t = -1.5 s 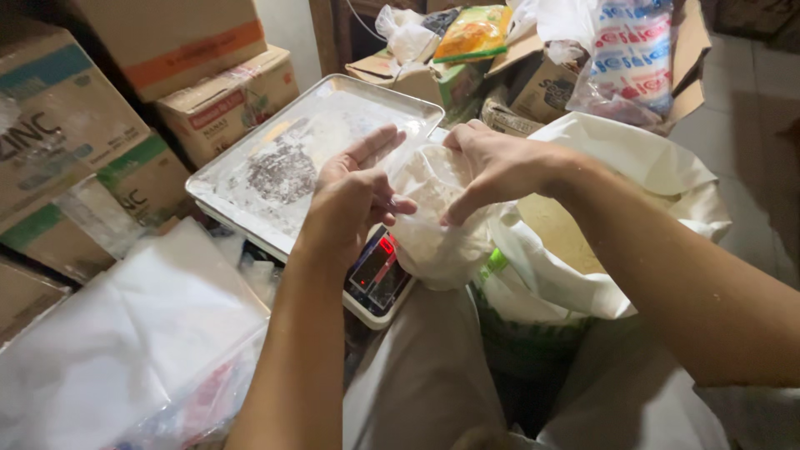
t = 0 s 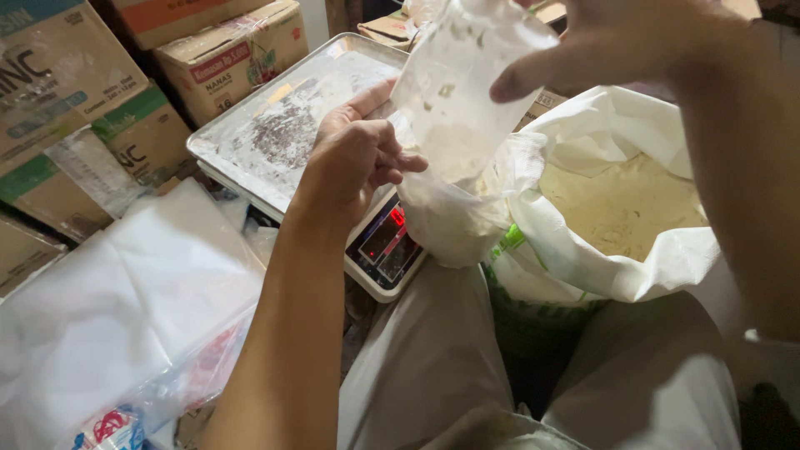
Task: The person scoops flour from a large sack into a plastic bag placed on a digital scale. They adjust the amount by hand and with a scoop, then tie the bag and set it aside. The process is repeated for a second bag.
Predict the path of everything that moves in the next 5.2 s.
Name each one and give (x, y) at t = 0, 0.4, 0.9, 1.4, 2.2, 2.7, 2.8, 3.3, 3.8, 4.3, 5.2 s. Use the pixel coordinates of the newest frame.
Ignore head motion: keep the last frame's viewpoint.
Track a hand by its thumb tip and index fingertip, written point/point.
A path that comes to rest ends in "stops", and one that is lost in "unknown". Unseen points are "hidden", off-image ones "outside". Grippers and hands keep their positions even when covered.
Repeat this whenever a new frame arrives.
clear plastic bag of flour: (455, 215) (456, 215) (457, 212) (456, 209) (458, 193) (464, 190) (462, 191) (465, 192) (463, 189) (466, 187) (494, 189)
translucent plastic scooping container: hidden (487, 77) (511, 83) (554, 98) (649, 161) (577, 214) (571, 212) (560, 203) (554, 222) (575, 227) (640, 176)
left hand: (391, 149)/(407, 86) (385, 147)/(396, 85) (385, 150)/(394, 87) (386, 147)/(392, 87) (391, 154)/(395, 92) (390, 157)/(395, 99) (389, 158)/(395, 100) (387, 166)/(393, 105) (382, 165)/(390, 106) (391, 163)/(396, 101) (501, 71)/(522, 8)

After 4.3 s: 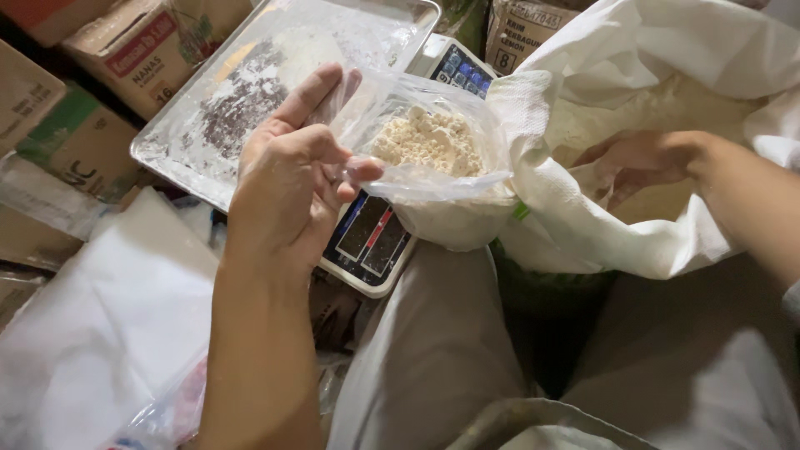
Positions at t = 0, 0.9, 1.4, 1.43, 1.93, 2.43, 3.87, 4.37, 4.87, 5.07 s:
clear plastic bag of flour: (436, 167) (469, 168) (475, 172) (477, 170) (479, 183) (473, 178) (471, 186) (470, 179) stops
translucent plastic scooping container: (588, 179) (665, 111) (655, 46) (651, 38) (568, 33) (518, 19) hidden outside outside outside
left hand: (335, 154)/(337, 67) (455, 11)/outside (477, 13)/outside (475, 15)/outside (453, 42)/outside (427, 59)/outside (378, 90)/(394, 21) (359, 99)/(375, 33) (353, 107)/(369, 43) (348, 110)/(365, 46)
right hand: (590, 177)/(568, 178) (738, 92)/(711, 92) (753, 1)/(737, 4) outside outside (488, 69)/outside unknown

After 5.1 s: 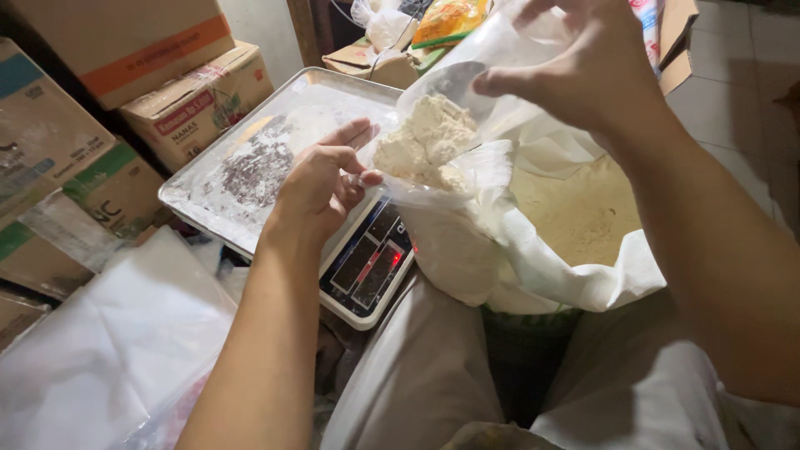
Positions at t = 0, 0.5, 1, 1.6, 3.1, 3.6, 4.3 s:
clear plastic bag of flour: (450, 228) (442, 219) (438, 217) (432, 206) (353, 93) (275, 99) (281, 110)
translucent plastic scooping container: (481, 72) (526, 114) (575, 195) hidden hidden hidden hidden
left hand: (356, 168)/(370, 123) (346, 169)/(359, 122) (352, 184)/(366, 134) (370, 191)/(385, 152) outside outside (171, 108)/(221, 84)
right hand: (467, 84)/(510, 13) (580, 77)/(574, 75) (600, 178)/(620, 184) (469, 201)/(467, 201) outside outside (363, 38)/(344, 71)

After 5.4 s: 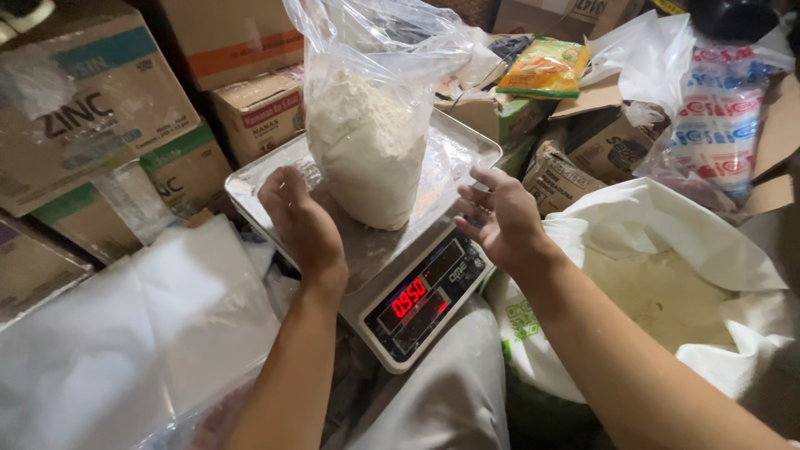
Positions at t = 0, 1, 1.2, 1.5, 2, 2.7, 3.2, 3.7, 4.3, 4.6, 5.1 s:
blue plastic scoop: hidden outside outside outside outside outside (48, 298) (439, 209) (706, 222) (696, 277) (639, 277)
left hand: (288, 173)/(287, 169) outside outside outside outside outside (148, 297)/(147, 282) (455, 240)/(456, 229) (674, 244)/(684, 237) (660, 267)/(659, 257) (691, 372)/(625, 328)
right hand: (482, 166)/(469, 170) (25, 417)/(22, 407) outside outside outside (30, 448)/(24, 428) (179, 389)/(156, 356) (404, 312)/(402, 279) (610, 286)/(603, 281) (646, 283)/(644, 276) (646, 302)/(647, 312)

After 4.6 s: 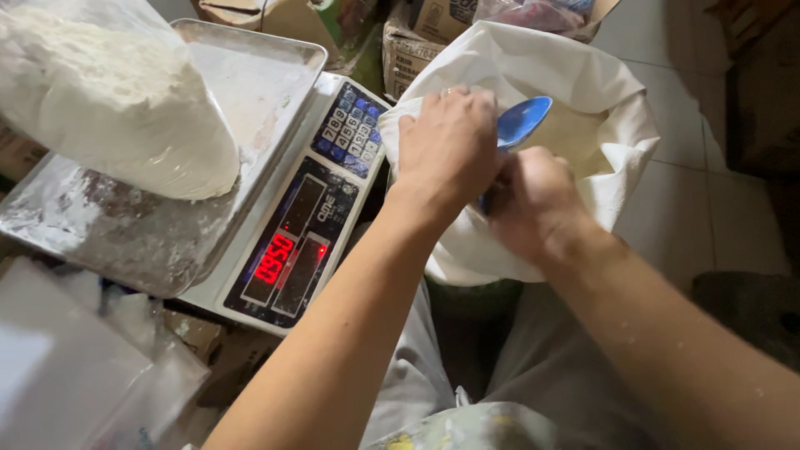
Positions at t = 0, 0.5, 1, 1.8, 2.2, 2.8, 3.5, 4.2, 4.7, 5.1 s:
clear plastic bag of flour: (125, 103) (125, 103) (125, 103) (125, 103) (125, 103) (125, 103) (125, 103) (125, 103) (119, 75) (102, 85)
blue plastic scoop: (510, 132) (501, 146) (473, 159) (454, 145) (467, 145) (507, 152) (524, 109) outside outside outside
left hand: (487, 134)/(486, 122) (542, 230)/(487, 208) (533, 230)/(484, 224) (524, 236)/(487, 236) (525, 249)/(505, 204) (514, 243)/(490, 209) (434, 143)/(410, 130) outside outside outside
right hand: (491, 154)/(486, 148) (521, 167)/(524, 177) (484, 167)/(495, 171) (470, 152)/(476, 162) (491, 154)/(498, 162) (543, 156)/(541, 163) (570, 114)/(563, 127) outside outside outside

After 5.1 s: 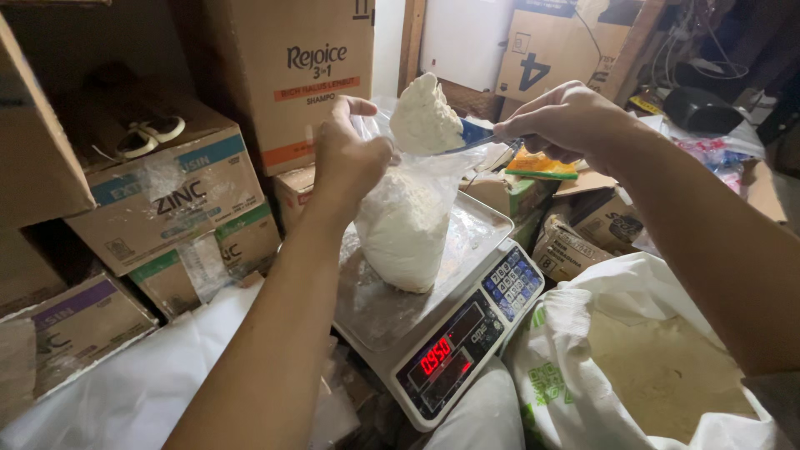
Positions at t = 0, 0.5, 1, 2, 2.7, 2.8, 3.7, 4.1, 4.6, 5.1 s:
blue plastic scoop: (468, 132) (446, 141) (449, 135) (457, 136) (441, 156) (433, 158) (459, 140) (503, 191) (618, 309) (684, 356)
left hand: (381, 146)/(370, 112) (368, 111)/(357, 106) (315, 162)/(320, 166) (324, 191)/(333, 194) (342, 168)/(357, 162) (337, 166)/(349, 157) (328, 214)/(334, 209) (403, 263)/(419, 261) (498, 300)/(506, 300) (537, 312)/(535, 313)
right hand: (501, 134)/(507, 135) (477, 141)/(478, 136) (483, 138)/(491, 138) (501, 141)/(498, 144) (467, 159)/(475, 149) (455, 164)/(466, 157) (500, 149)/(495, 154) (546, 207)/(537, 211) (668, 327)/(660, 342) (721, 404)/(714, 377)

